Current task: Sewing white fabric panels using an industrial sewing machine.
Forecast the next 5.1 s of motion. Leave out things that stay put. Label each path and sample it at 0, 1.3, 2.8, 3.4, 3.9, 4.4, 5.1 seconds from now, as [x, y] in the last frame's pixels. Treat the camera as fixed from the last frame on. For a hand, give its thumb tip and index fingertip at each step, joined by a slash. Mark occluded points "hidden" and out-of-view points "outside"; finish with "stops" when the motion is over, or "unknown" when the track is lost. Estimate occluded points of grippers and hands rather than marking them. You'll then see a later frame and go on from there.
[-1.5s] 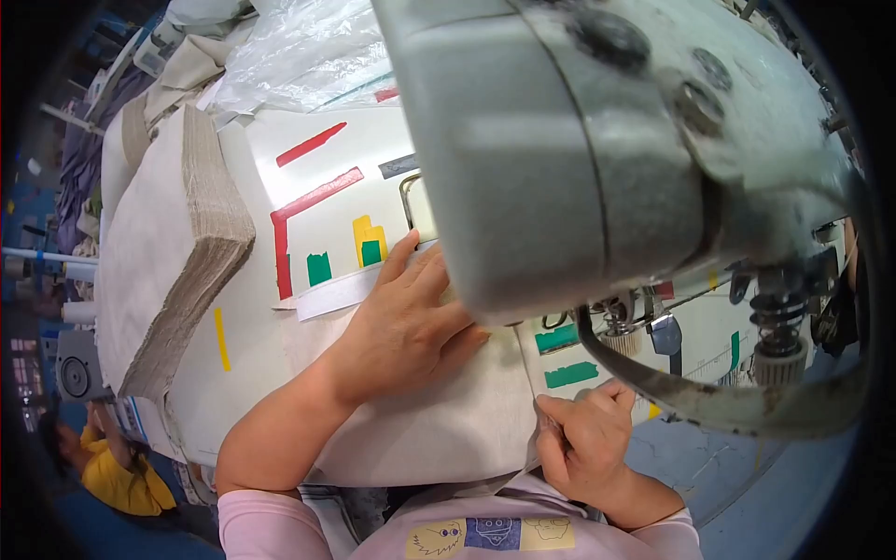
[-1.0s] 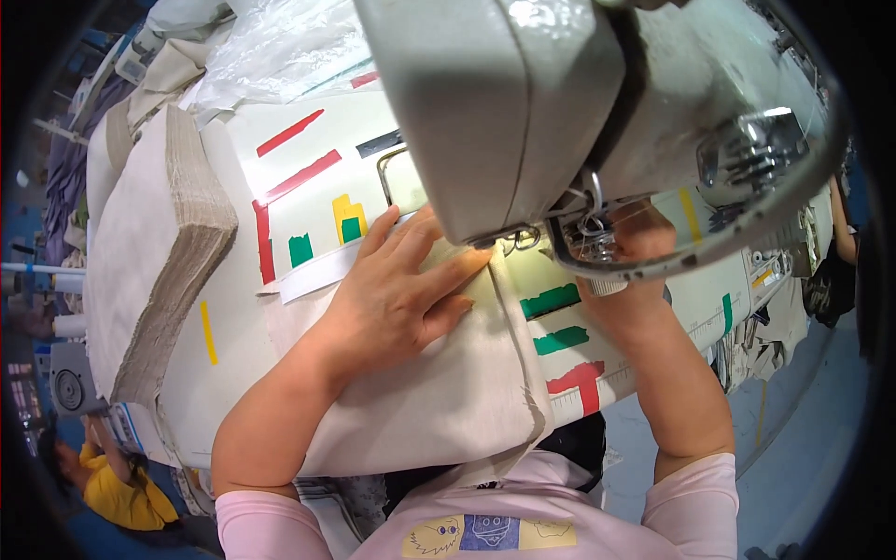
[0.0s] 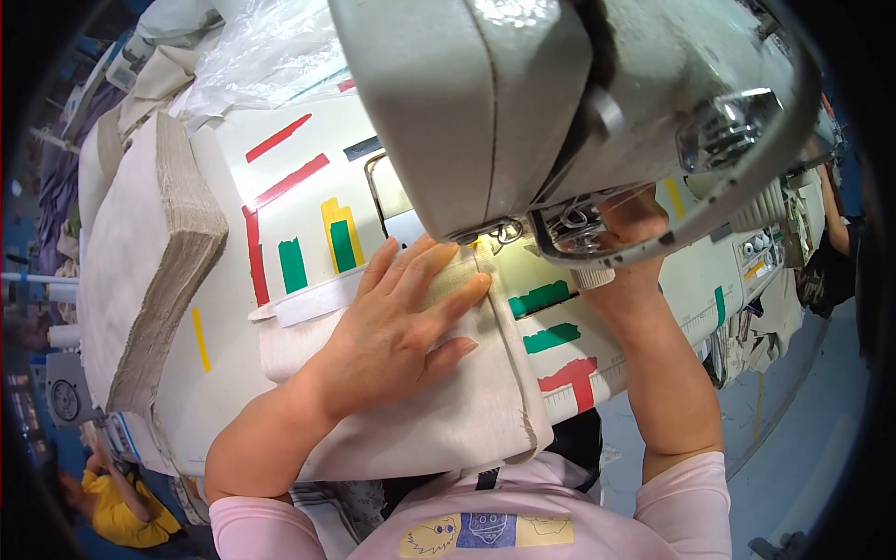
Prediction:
off-white fabric panel: [413, 399] [411, 387] [406, 389] [466, 373] [447, 365] [414, 373] [401, 394]
metal swing-arm hem guide: [625, 268] [625, 268] [625, 268] [625, 268] [591, 261] [536, 236] [536, 236]
left hand: [452, 345]/[480, 284] [454, 318]/[478, 280] [506, 347]/[527, 321] [512, 280]/[498, 269] [548, 294]/[547, 276] [390, 365]/[362, 305] [493, 398]/[502, 363]
right hand: [562, 217]/[559, 198] [498, 448]/[512, 426] [556, 389]/[565, 395] [584, 295]/[581, 286] [591, 371]/[604, 369] [548, 435]/[554, 432] [552, 498]/[570, 495]

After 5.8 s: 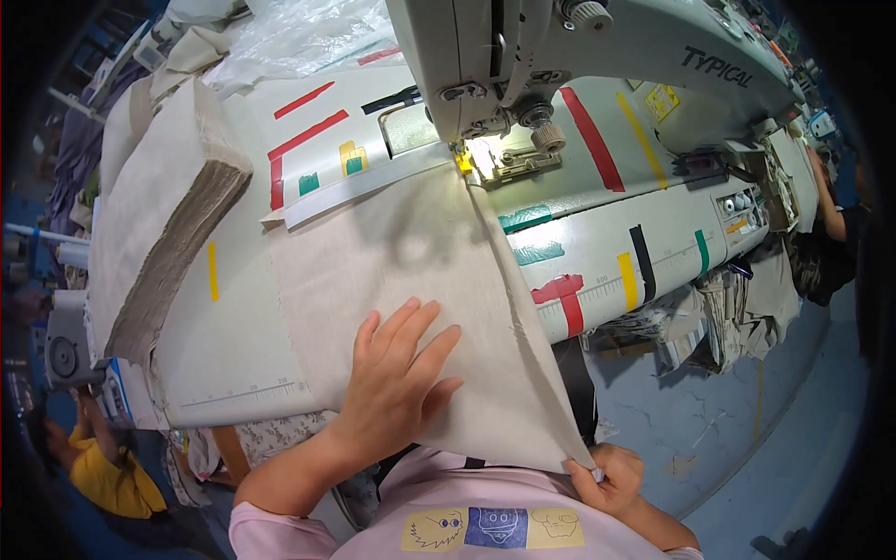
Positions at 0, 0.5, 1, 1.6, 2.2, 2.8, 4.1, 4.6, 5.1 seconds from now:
off-white fabric panel: [409, 308] [389, 279] [376, 247] [368, 212] [361, 164] [357, 153] [345, 148] [355, 148] [355, 153]
metal swing-arm hem guide: [521, 168] [521, 168] [521, 168] [521, 168] [521, 168] [521, 168] [540, 198] hidden hidden
left hand: [450, 382]/[452, 334] [430, 320]/[428, 262] [448, 271]/[461, 224] [458, 317]/[493, 289] [436, 274]/[481, 260] [427, 237]/[446, 213] [414, 233]/[440, 193] [454, 240]/[470, 206] [454, 247]/[470, 221]
right hand: [568, 463]/[584, 466] [564, 447]/[577, 448] [562, 426]/[565, 418] [543, 391]/[540, 382] [508, 300]/[502, 299] [483, 240]/[484, 235] [516, 189]/[526, 191] [498, 231]/[513, 222] [505, 225]/[505, 213]

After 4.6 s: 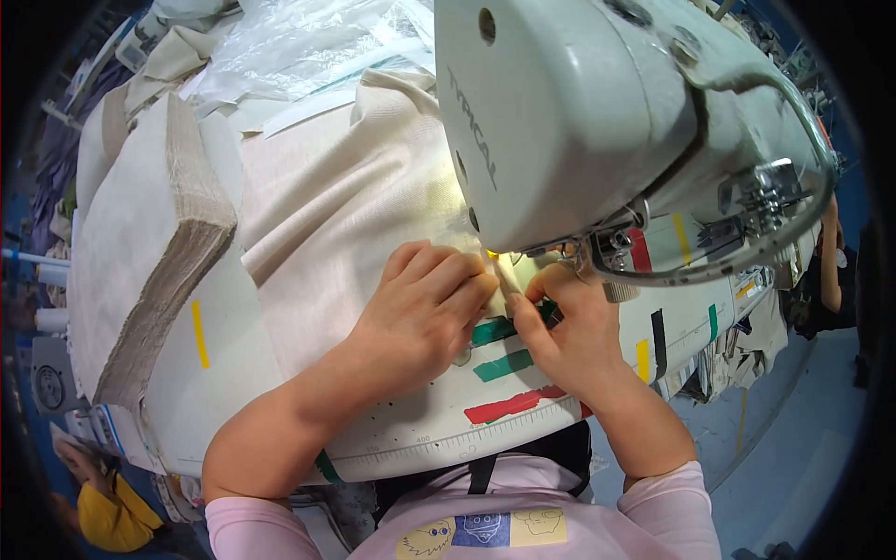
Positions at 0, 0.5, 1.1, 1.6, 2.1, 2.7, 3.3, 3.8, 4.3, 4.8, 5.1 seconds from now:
off-white fabric panel: [357, 203] [357, 209] [362, 206] [365, 206] [292, 251] [272, 304] [306, 209] [313, 203] [315, 209] [318, 206] [294, 229]
left hand: [468, 317]/[490, 285] [469, 325]/[489, 301] [464, 336]/[488, 312] [460, 350]/[495, 314] [447, 323]/[494, 287] [442, 294]/[434, 274] [437, 286]/[453, 261] [440, 284]/[455, 261] [439, 292]/[457, 263] [446, 292]/[465, 261] [435, 267]/[440, 228]
right hand: [516, 308]/[533, 299] [525, 304]/[528, 297] [518, 327]/[513, 312] [526, 341]/[519, 315] [519, 332]/[513, 299] [513, 313]/[498, 280] [540, 279]/[531, 260] [539, 276]/[524, 253] [536, 280]/[533, 260] [535, 274]/[528, 254] [580, 298]/[583, 276]

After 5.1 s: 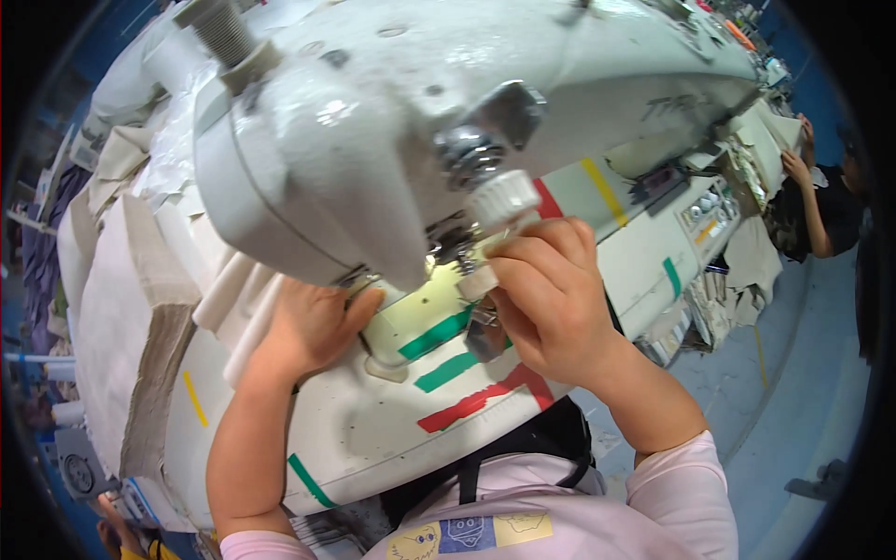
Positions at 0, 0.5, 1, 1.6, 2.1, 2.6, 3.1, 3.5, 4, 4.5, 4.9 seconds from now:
off-white fabric panel: [245, 294] [250, 255] [258, 271] [266, 285] [264, 294] [266, 291] [288, 332] [290, 354] [289, 410] [286, 473] [331, 415]
dark thread snips: [661, 183] [661, 183] [674, 170] [383, 351] [369, 355] [386, 362] [667, 187] stops
left hand: [373, 297]/[369, 261] [350, 323]/[344, 286] [348, 310]/[354, 297] [370, 339]/[372, 327] [378, 349]/[380, 334] [375, 354]/[383, 343] [352, 363]/[347, 336] [385, 499]/[388, 492] [329, 466]/[299, 424] [275, 461]/[239, 441] [397, 411]/[383, 361]
right hand: [504, 294]/[494, 274] [661, 199]/[644, 175] [668, 193]/[656, 171] [413, 343]/[430, 320] [388, 347]/[423, 335] [395, 359]/[427, 350] [614, 219]/[628, 219] [595, 236]/[615, 202] [431, 547]/[399, 546] [391, 505]/[375, 495] [453, 424]/[439, 407]

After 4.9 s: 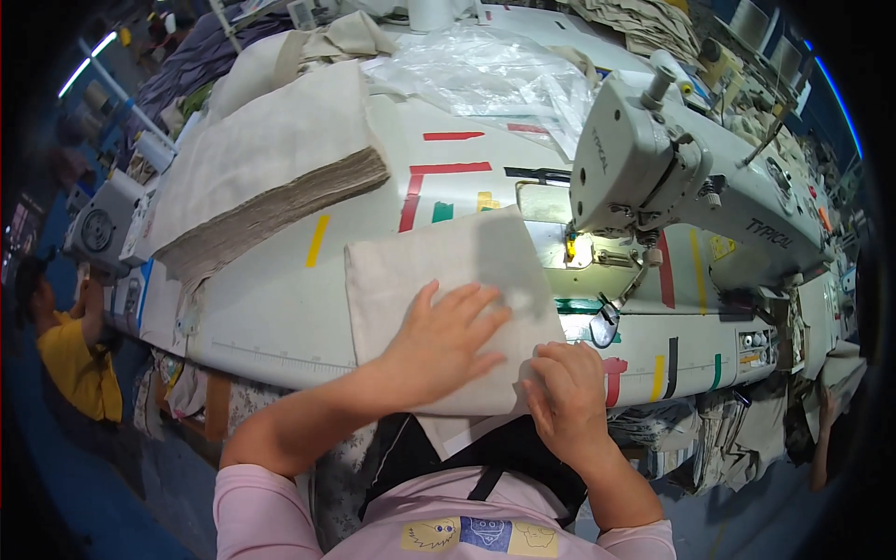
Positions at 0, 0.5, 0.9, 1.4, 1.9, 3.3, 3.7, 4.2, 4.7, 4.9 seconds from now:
off-white fabric panel: [448, 322] [465, 316] [470, 320] [474, 313] [483, 301] [482, 304] [480, 322] [497, 329] [495, 323] [491, 325]
left hand: [488, 357]/[510, 309] [501, 224]/[505, 221] [508, 225]/[522, 222] [522, 231]/[519, 228] [525, 216]/[529, 211] [528, 223]/[528, 219] [513, 286]/[532, 243] [538, 327]/[566, 274] [536, 323]/[554, 283] [533, 327]/[549, 286]
right hand: [530, 388]/[536, 363] [554, 369]/[566, 346] [549, 335]/[563, 304] [562, 355]/[555, 315] [564, 327]/[572, 300] [565, 328]/[558, 297] [554, 350]/[553, 320] [565, 389]/[567, 357] stops

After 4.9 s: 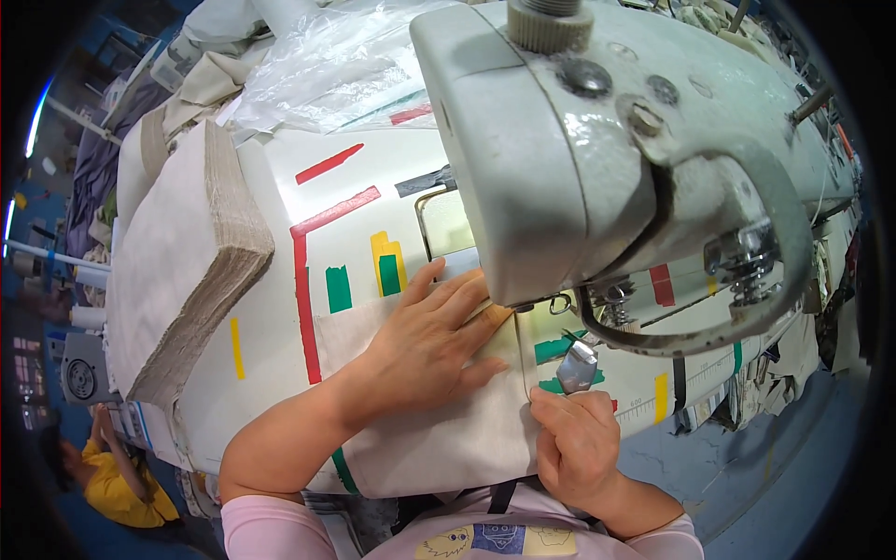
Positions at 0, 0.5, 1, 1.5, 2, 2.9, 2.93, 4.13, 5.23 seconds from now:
off-white fabric panel: [427, 413] [434, 400] [433, 400] [441, 411] [481, 430] [502, 415] [501, 417] [456, 408] [433, 358]
metal swing-arm hem guide: [589, 336] [589, 336] [589, 336] [589, 336] [589, 336] [617, 310] [613, 306] [573, 275] [573, 275]
left hand: [493, 373]/[502, 317] [475, 382]/[486, 312] [340, 377]/[315, 325] [538, 417]/[565, 401] [531, 378]/[530, 362] [588, 326]/[584, 311] [581, 319]/[574, 303] [440, 406]/[427, 351] [507, 396]/[531, 365]
right hand: [547, 430]/[536, 405] [553, 431]/[557, 410] [545, 459]/[561, 442] [558, 473]/[571, 460] [606, 439]/[611, 438] [631, 430]/[647, 443] [627, 438]/[643, 451] [584, 523]/[587, 524] [573, 499]/[576, 502]

